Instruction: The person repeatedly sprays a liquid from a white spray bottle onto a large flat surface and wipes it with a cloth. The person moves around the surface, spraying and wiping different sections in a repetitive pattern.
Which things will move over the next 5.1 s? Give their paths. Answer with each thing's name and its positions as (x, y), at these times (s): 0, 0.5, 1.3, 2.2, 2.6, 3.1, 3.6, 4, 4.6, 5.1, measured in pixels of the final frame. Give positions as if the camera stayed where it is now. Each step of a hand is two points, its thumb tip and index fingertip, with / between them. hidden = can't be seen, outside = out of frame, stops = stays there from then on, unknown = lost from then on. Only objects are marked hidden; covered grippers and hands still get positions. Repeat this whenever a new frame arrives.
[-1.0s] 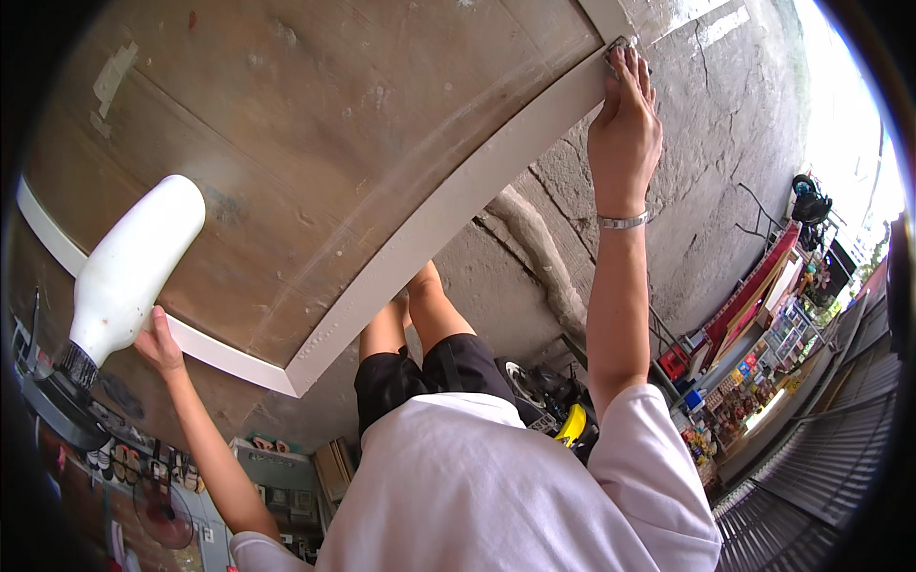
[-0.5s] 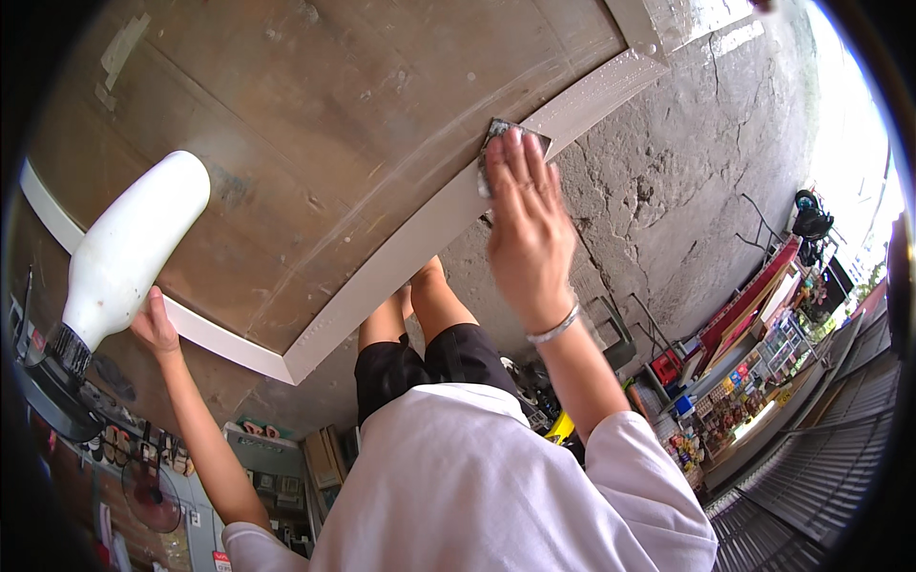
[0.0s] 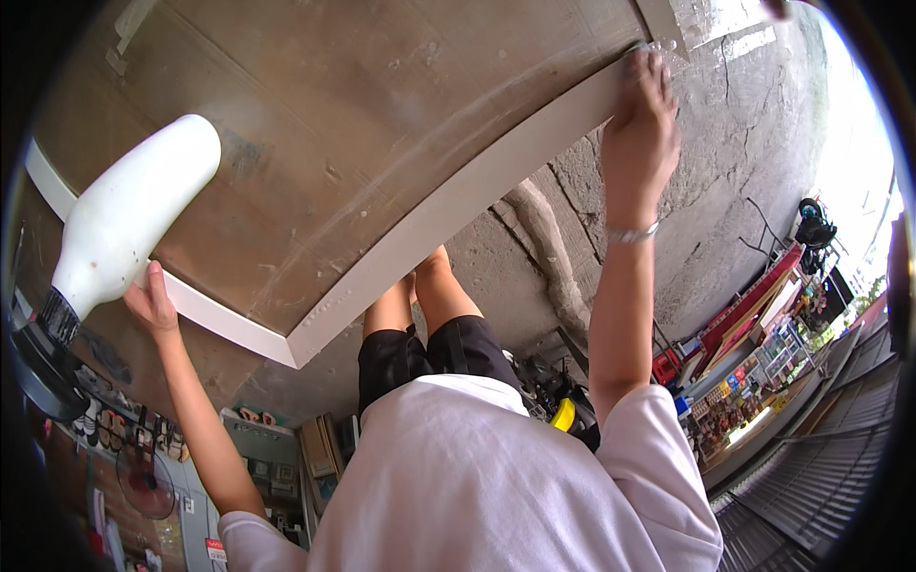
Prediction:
small gray sanding pad: (644, 66) (556, 131) (460, 195) (515, 159) (488, 173) (449, 203) (438, 200) (418, 234) (428, 216) (512, 139)
left hand: (151, 264)/(123, 244) (149, 260)/(118, 239) (153, 253)/(121, 236) (161, 241)/(132, 219) stops
right hand: (608, 118)/(606, 67) (556, 161)/(549, 113) (488, 195)/(478, 147) (470, 195)/(492, 160) (452, 201)/(478, 167) (441, 216)/(459, 177) (426, 227)/(436, 187) (424, 235)/(433, 195) (426, 223)/(443, 186) (467, 187)/(485, 149)

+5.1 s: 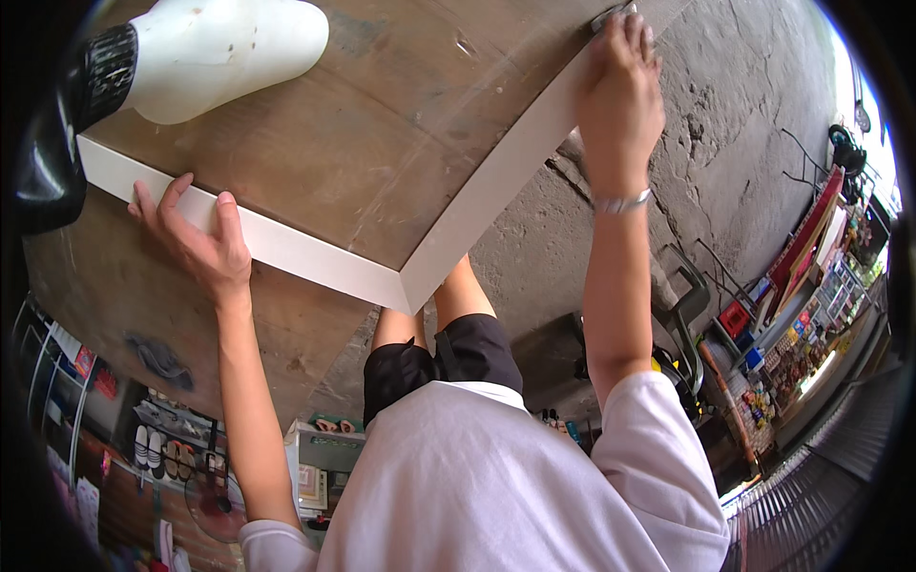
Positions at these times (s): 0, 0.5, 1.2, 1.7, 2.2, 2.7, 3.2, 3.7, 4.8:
small gray sanding pad: (615, 27) (533, 127) (541, 127) (620, 16) (554, 101) (596, 44) (575, 66) (553, 87) (525, 151)
right hand: (583, 76)/(592, 40) (541, 132)/(542, 87) (545, 127)/(555, 82) (595, 64)/(601, 29) (566, 98)/(569, 62) (580, 77)/(590, 40) (560, 93)/(565, 54) (560, 99)/(566, 60) (543, 141)/(532, 103)

